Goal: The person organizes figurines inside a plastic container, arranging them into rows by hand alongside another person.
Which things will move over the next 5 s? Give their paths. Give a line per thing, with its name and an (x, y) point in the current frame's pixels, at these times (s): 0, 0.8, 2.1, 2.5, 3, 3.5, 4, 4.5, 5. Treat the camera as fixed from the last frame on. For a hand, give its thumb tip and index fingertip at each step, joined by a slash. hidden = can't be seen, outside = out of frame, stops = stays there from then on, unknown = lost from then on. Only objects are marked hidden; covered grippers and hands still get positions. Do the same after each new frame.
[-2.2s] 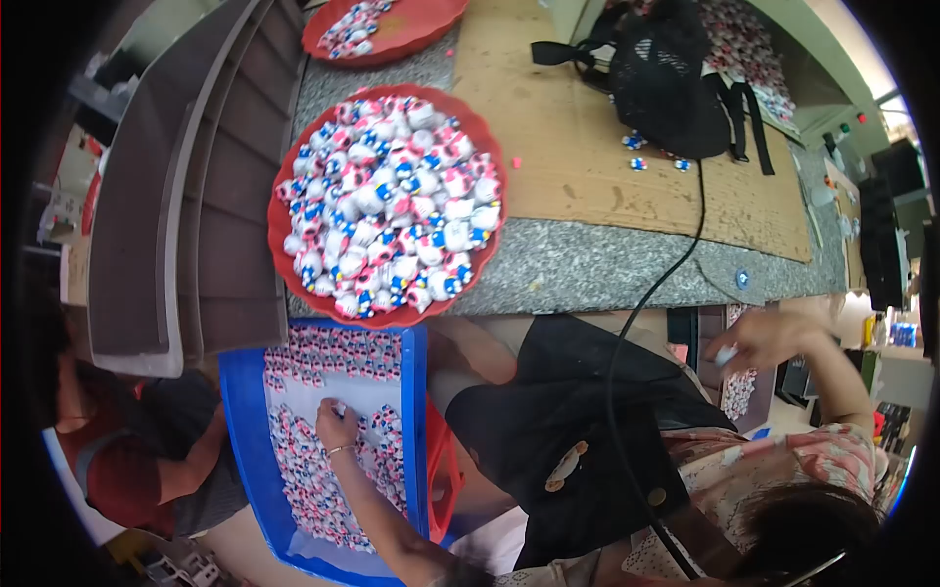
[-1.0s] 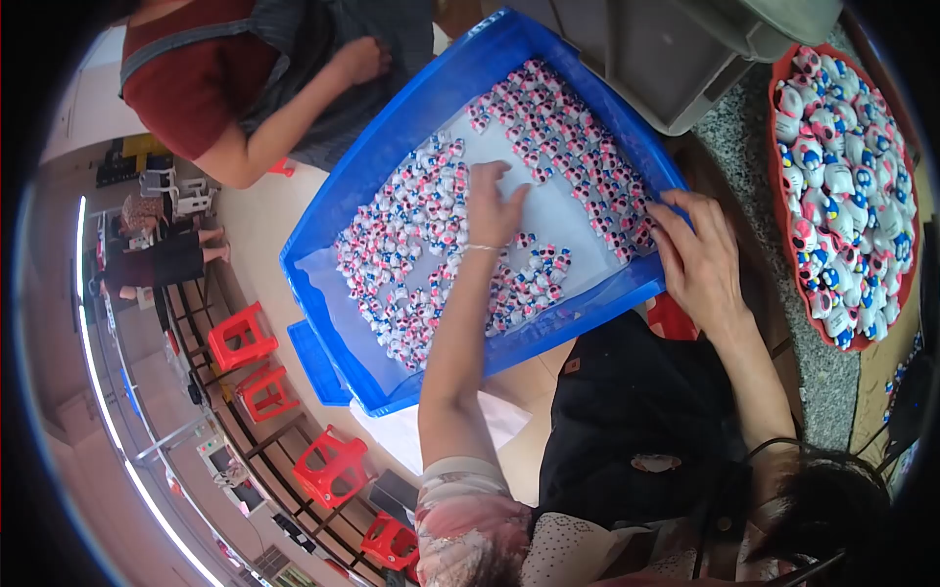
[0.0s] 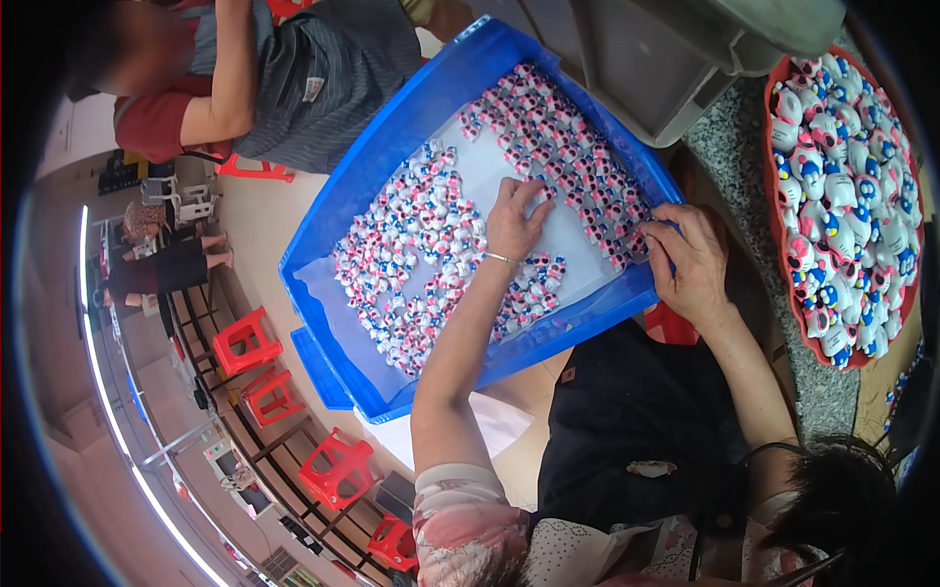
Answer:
small white, pink and blue figurine: hidden hidden hidden (573, 256) (577, 235) stops
small white, pink and blue figurine: hidden hidden hidden hidden hidden (571, 263) (586, 250) stops
left hand: (549, 209)/(541, 188) (558, 224)/(556, 210) (573, 247)/(560, 229) (570, 272)/(571, 253) (555, 293)/(549, 275) (567, 274)/(571, 262) (560, 264)/(553, 252) (563, 291)/(573, 271) (575, 293)/(587, 275)

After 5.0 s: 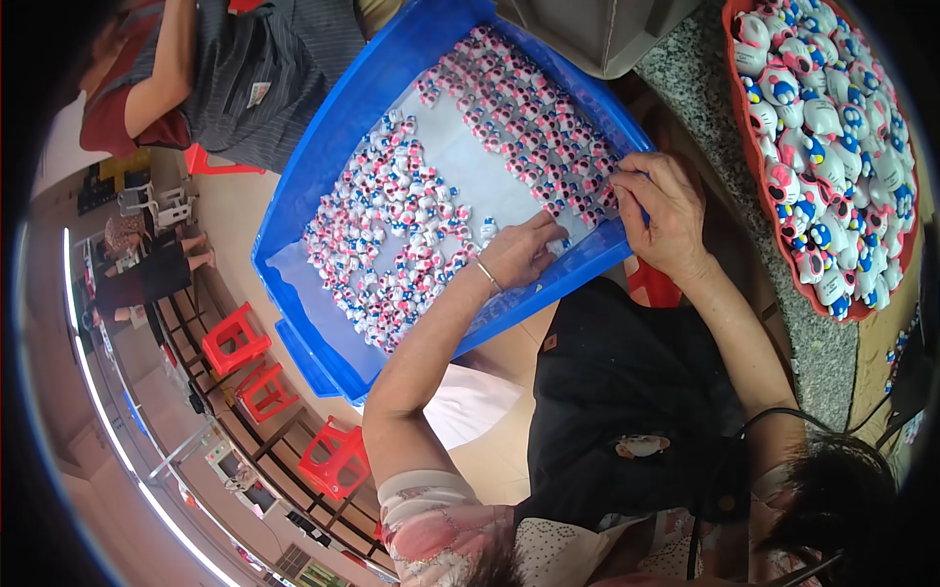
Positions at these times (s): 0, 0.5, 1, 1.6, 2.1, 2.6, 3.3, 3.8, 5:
small white, pink and blue figurine: (558, 245) (559, 234) (561, 223) stops
small white, pink and blue figurine: (488, 230) (488, 230) (488, 230) (488, 230) (488, 230) (437, 146) hidden hidden hidden
left hand: (546, 253)/(558, 234) (552, 244)/(568, 231) (431, 157)/(430, 146) (447, 118)/(438, 104) (485, 215)/(479, 204) (448, 147)/(446, 136) (462, 177)/(458, 171) (473, 170)/(464, 152) (472, 161)/(468, 149)

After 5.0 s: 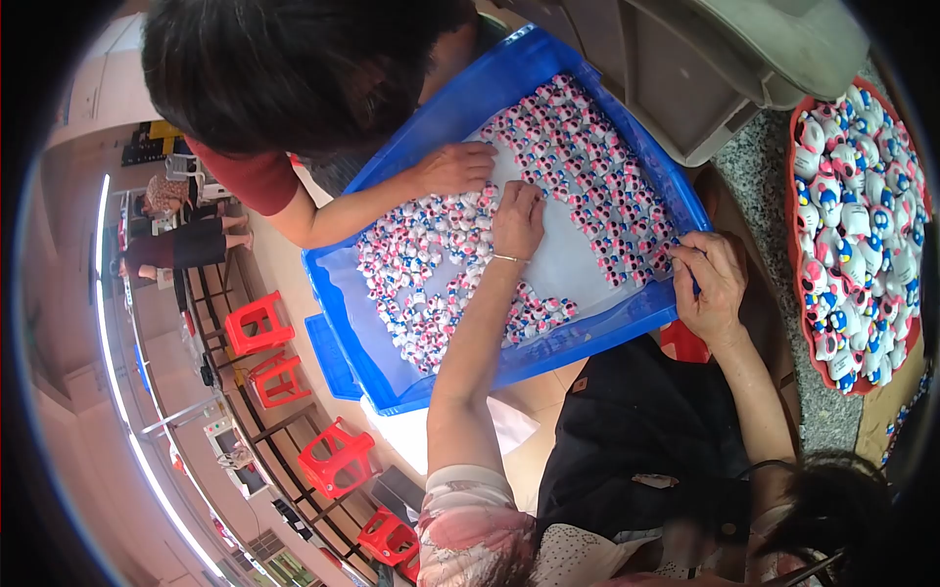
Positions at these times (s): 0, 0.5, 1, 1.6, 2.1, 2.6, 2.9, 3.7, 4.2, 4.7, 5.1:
small white, pink and blue figurine: hidden hidden hidden hidden (546, 234) (551, 216) (559, 216) hidden hidden hidden hidden
left hand: (539, 205)/(538, 193) (512, 238)/(510, 229) (543, 241)/(542, 220) (501, 233)/(498, 224) (546, 243)/(544, 228) (539, 229)/(537, 215) (508, 255)/(502, 246) (590, 281)/(593, 268) (563, 244)/(557, 230) (524, 276)/(525, 263) (561, 278)/(575, 268)

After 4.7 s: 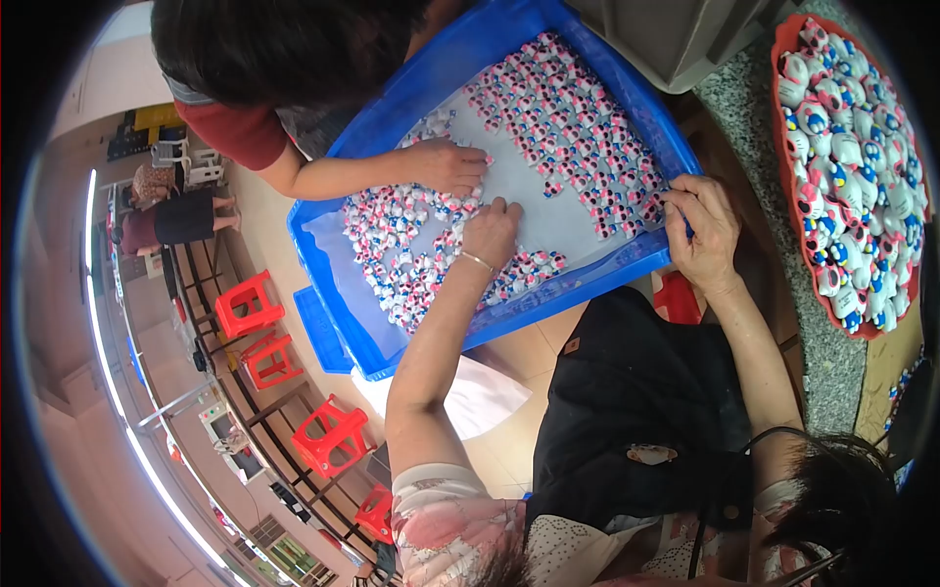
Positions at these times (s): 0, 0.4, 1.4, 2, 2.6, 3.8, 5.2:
left hand: (511, 230)/(513, 216) (549, 230)/(563, 219) (503, 251)/(515, 239) (565, 234)/(576, 228) (568, 230)/(566, 220) (575, 234)/(572, 222) (560, 262)/(569, 255)

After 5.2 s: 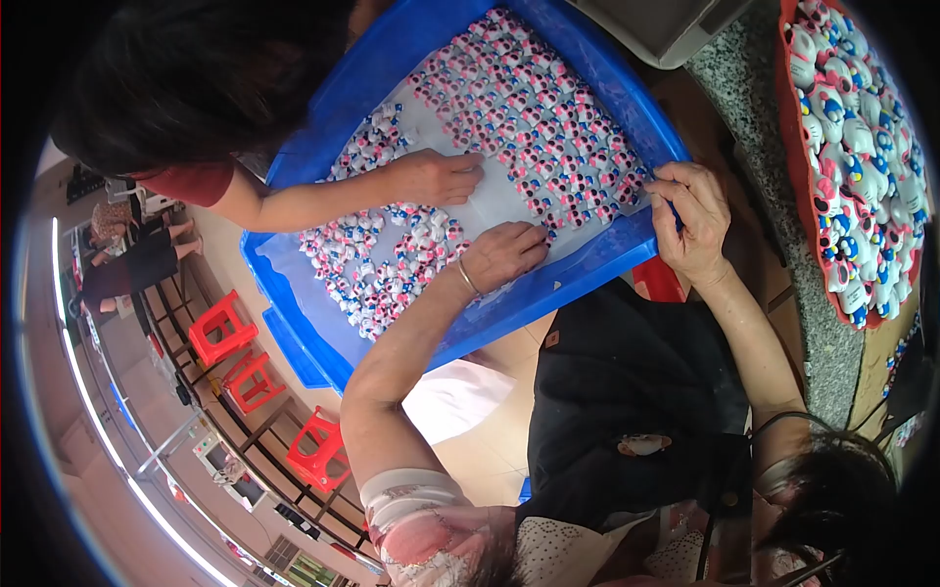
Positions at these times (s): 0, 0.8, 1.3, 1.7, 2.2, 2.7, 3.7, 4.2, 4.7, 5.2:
small white, pink and blue figurine: hidden hidden hidden hidden (498, 217) (496, 193) (496, 185) stops
left hand: (532, 257)/(542, 250) (473, 256)/(471, 252) (494, 253)/(494, 238) (483, 255)/(497, 239) (506, 226)/(496, 211) (506, 197)/(493, 188) (440, 108)/(434, 93) (438, 141)/(438, 122) (443, 158)/(448, 143) (454, 187)/(460, 173)
right hand: (661, 195)/(657, 187) (630, 195)/(628, 180) (623, 199)/(621, 189) stops

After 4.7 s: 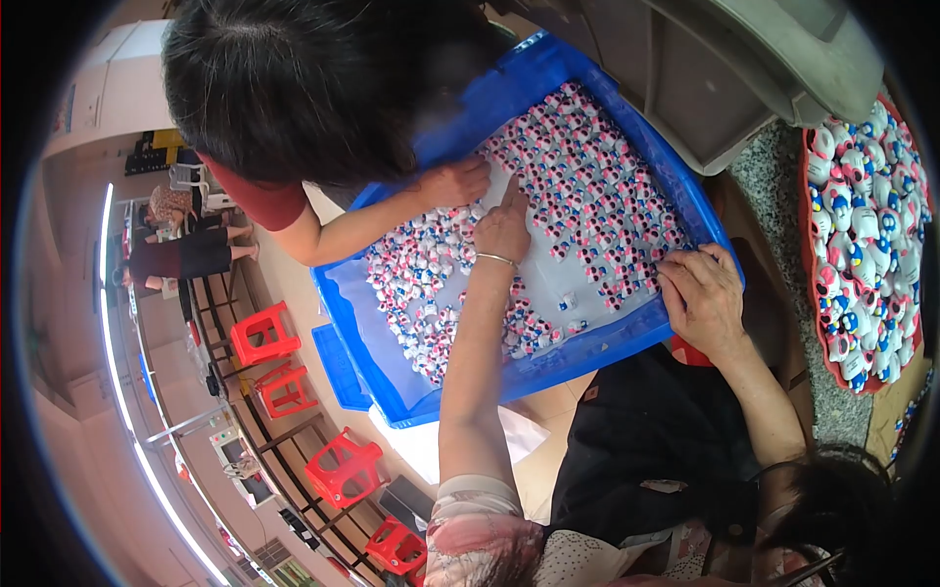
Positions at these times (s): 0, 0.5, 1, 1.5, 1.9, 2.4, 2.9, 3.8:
small white, pink and blue figurine: (566, 302) (566, 302) (566, 302) (566, 302) (566, 302) (566, 298) (562, 275) (567, 266)
small white, pink and blue figurine: (576, 327) (576, 327) (576, 327) (576, 327) (576, 327) (576, 327) (576, 327) (565, 304)
left hand: (515, 219)/(520, 206) (522, 248)/(529, 236) (529, 264)/(536, 254) (540, 280)/(549, 266) (556, 262)/(550, 256) (563, 309)/(571, 289) (563, 286)/(556, 274) (563, 312)/(566, 299)

